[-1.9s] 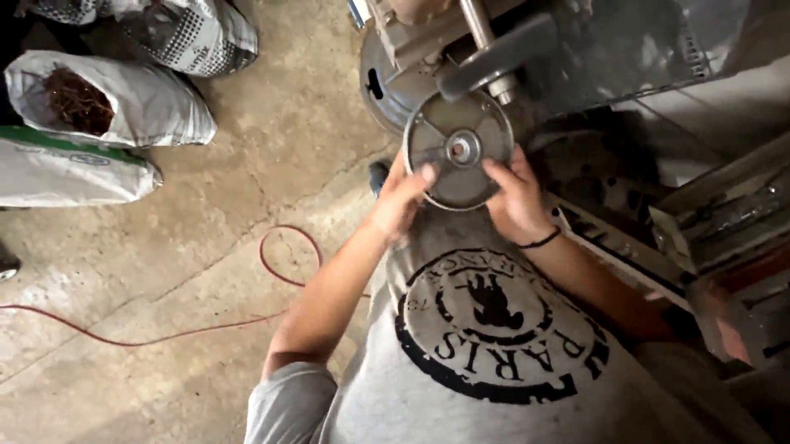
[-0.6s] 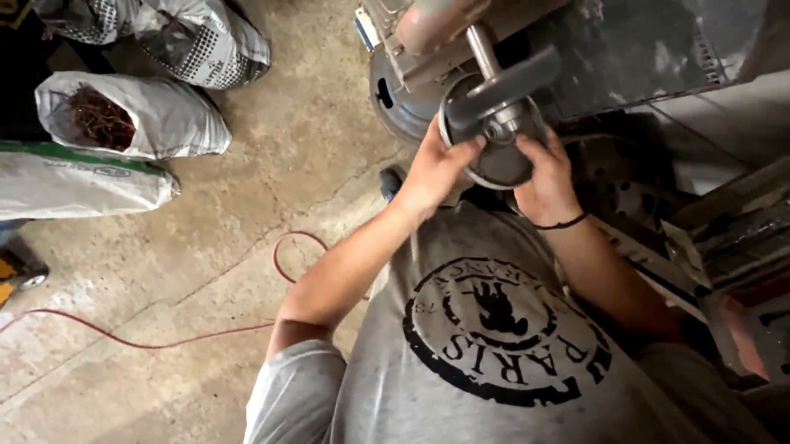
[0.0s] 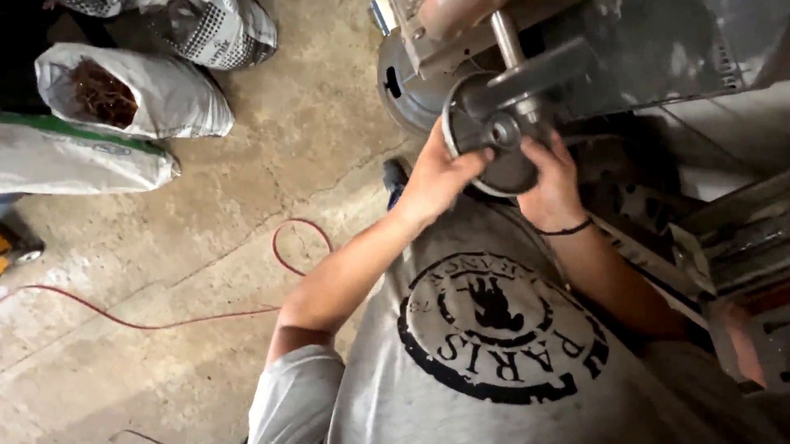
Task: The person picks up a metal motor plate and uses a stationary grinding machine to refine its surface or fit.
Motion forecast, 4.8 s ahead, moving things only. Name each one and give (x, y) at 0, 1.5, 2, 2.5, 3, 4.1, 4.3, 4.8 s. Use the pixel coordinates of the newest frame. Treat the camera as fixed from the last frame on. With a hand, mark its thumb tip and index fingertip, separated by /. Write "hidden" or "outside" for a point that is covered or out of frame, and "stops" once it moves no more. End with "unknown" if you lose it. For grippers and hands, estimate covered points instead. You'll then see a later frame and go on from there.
round metal motor plate: (496, 133) (523, 156) (510, 189) (444, 202) (441, 146) (460, 128) (492, 148) (448, 133)
left hand: (498, 154)/(479, 116) (532, 191)/(520, 159) (468, 174)/(461, 157) (414, 211)/(435, 149) (434, 178)/(397, 112) (444, 148)/(418, 94) (470, 163)/(452, 111) (429, 153)/(408, 114)
right hand: (520, 137)/(529, 123) (538, 140)/(539, 117) (525, 206)/(550, 194) (472, 216)/(494, 170) (467, 137)/(466, 110) (485, 151)/(490, 115) (517, 167)/(530, 129) (474, 152)/(485, 119)

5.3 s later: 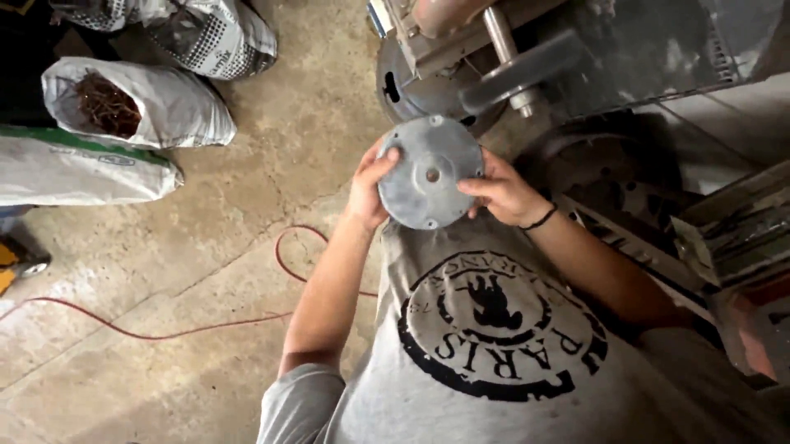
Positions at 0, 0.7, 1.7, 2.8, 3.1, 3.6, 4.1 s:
round metal motor plate: (430, 173) (490, 149) (468, 120) (468, 130) (484, 137) (468, 117) (441, 114)
left hand: (394, 154)/(404, 127) (463, 157)/(456, 123) (438, 132)/(434, 108) (460, 159)/(442, 112) (466, 151)/(457, 119) (457, 126)/(448, 109) (431, 132)/(421, 110)
right hand: (458, 182)/(456, 152) (517, 175)/(524, 147) (499, 141)/(503, 118) (495, 147)/(485, 119) (514, 171)/(506, 141) (506, 141)/(496, 127) (477, 143)/(467, 129)

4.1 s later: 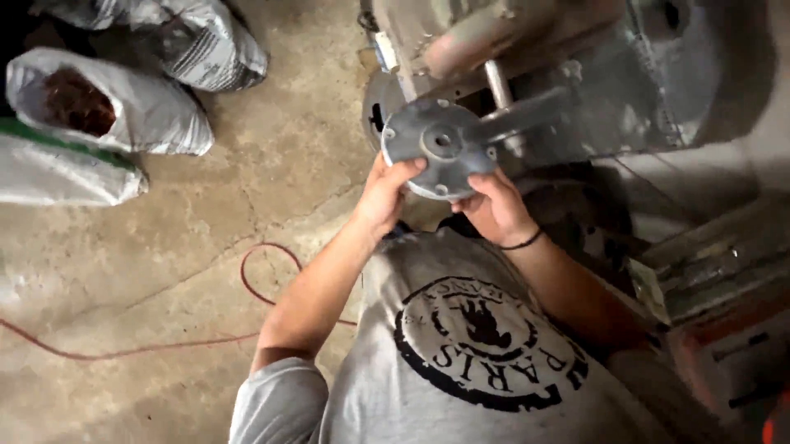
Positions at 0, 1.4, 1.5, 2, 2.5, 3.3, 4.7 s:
round metal motor plate: (438, 148) (458, 173) (447, 165) (450, 176) (437, 157) (465, 146) (448, 189)
left hand: (429, 163)/(420, 142) (444, 191)/(436, 165) (435, 182)/(425, 157) (437, 192)/(428, 166) (427, 177)/(417, 152) (467, 179)/(452, 143) (427, 218)/(433, 187)
right hand: (468, 177)/(459, 164) (483, 193)/(484, 157) (471, 183)/(472, 151) (475, 192)/(478, 160) (462, 174)/(462, 151) (484, 179)/(484, 173) (464, 224)/(456, 211)

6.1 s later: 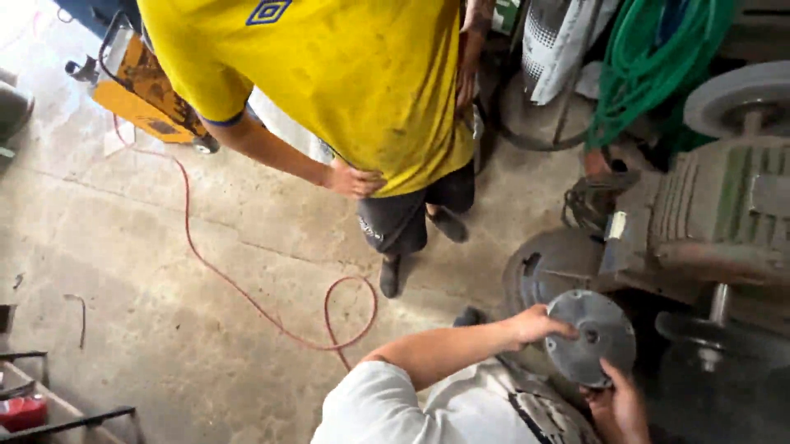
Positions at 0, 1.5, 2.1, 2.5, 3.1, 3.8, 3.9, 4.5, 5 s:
round metal motor plate: (589, 338) (620, 340) (652, 370) (618, 329) (656, 365) (667, 380) (664, 371) (586, 330) (644, 360)
left hand: (576, 336)/(579, 327) (602, 341)/(604, 307) (624, 345)/(623, 341) (601, 313)/(596, 309) (625, 344)/(624, 348) (637, 358)/(634, 358) (633, 352)/(630, 353) (569, 332)/(570, 318) (627, 374)/(636, 345)
right hand: (602, 361)/(604, 346) (635, 361)/(629, 361) (668, 389)/(676, 391) (634, 353)/(642, 353) (675, 383)/(685, 371) (668, 404)/(696, 384) (667, 392)/(690, 370) (583, 373)/(582, 372) (641, 395)/(642, 382)

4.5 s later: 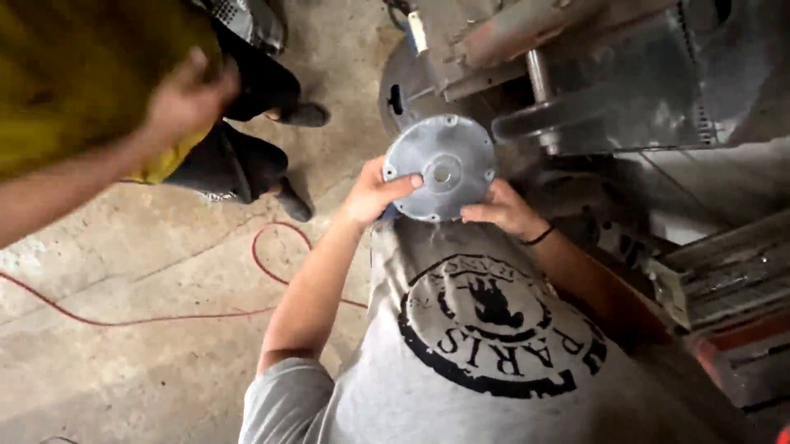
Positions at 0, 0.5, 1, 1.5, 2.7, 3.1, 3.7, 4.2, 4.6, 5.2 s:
round metal motor plate: (439, 169) (495, 166) (429, 165) (358, 178) (451, 165) (454, 156) (455, 146) (443, 163) (445, 166) (460, 158)
left hand: (427, 183)/(421, 167) (487, 192)/(483, 155) (414, 195)/(410, 163) (308, 191)/(351, 163) (444, 186)/(449, 161) (454, 169)/(465, 145) (464, 155)/(470, 135) (430, 181)/(439, 156) (437, 200)/(447, 155) (447, 182)/(474, 142)
right hand: (458, 211)/(458, 209) (506, 201)/(503, 186) (444, 202)/(448, 204) (398, 199)/(375, 193) (464, 145)/(466, 122) (469, 141)/(463, 131) (466, 149)/(445, 157) (426, 186)/(472, 116) (441, 175)/(469, 127) (454, 161)/(460, 145)

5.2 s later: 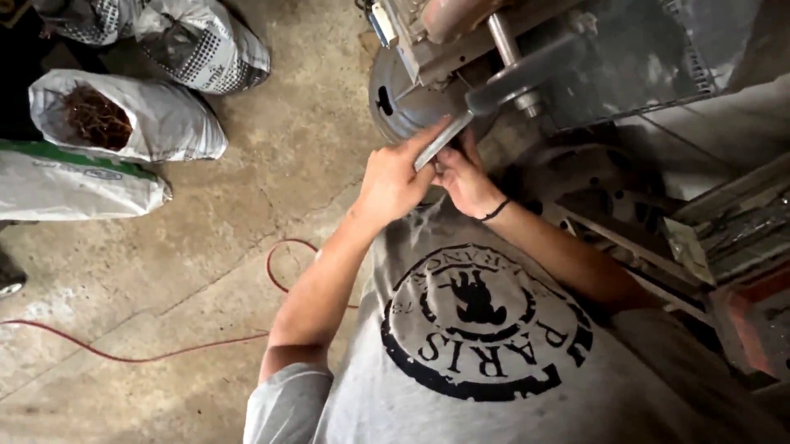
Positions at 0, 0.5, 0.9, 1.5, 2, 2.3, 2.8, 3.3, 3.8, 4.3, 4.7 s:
round metal motor plate: (442, 142) (444, 131) (443, 140) (435, 147) (446, 139) (449, 139) (447, 160) (439, 148) (442, 133) stops
left hand: (429, 165)/(449, 121) (443, 144)/(453, 115) (439, 177)/(448, 110) (421, 182)/(430, 128) (436, 161)/(452, 116) (447, 153)/(460, 119) (421, 196)/(433, 146) (421, 176)/(428, 141) (426, 160)/(441, 118) (441, 148)/(454, 113) (449, 168)/(452, 109)
right hand: (439, 147)/(444, 131) (446, 134)/(429, 145) (448, 138)/(419, 146) (435, 160)/(456, 112) (448, 146)/(456, 126) (456, 143)/(442, 138) (441, 172)/(485, 122) (428, 158)/(466, 108) (439, 140)/(458, 120) (447, 130)/(429, 121) (451, 138)/(426, 133)

